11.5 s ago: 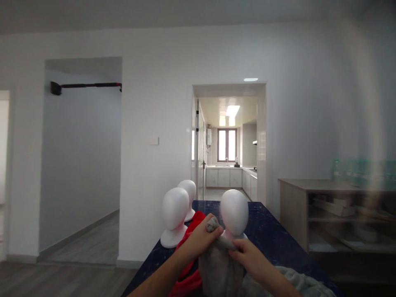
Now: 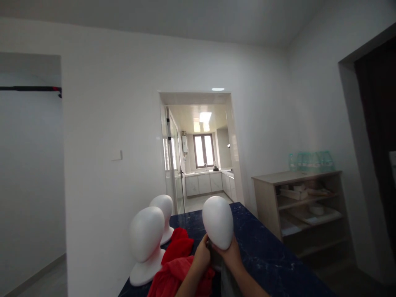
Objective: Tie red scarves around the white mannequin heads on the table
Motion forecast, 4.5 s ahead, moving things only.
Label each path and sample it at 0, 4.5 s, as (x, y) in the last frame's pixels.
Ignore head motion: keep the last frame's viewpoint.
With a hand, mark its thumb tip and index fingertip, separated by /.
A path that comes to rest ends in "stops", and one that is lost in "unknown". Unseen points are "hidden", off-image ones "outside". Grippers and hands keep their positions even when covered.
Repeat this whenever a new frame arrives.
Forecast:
gray scarf: (223, 271) (239, 214)
white mannequin head: (218, 224) (235, 197)
right hand: (214, 247)/(224, 229) (239, 238)/(242, 247)

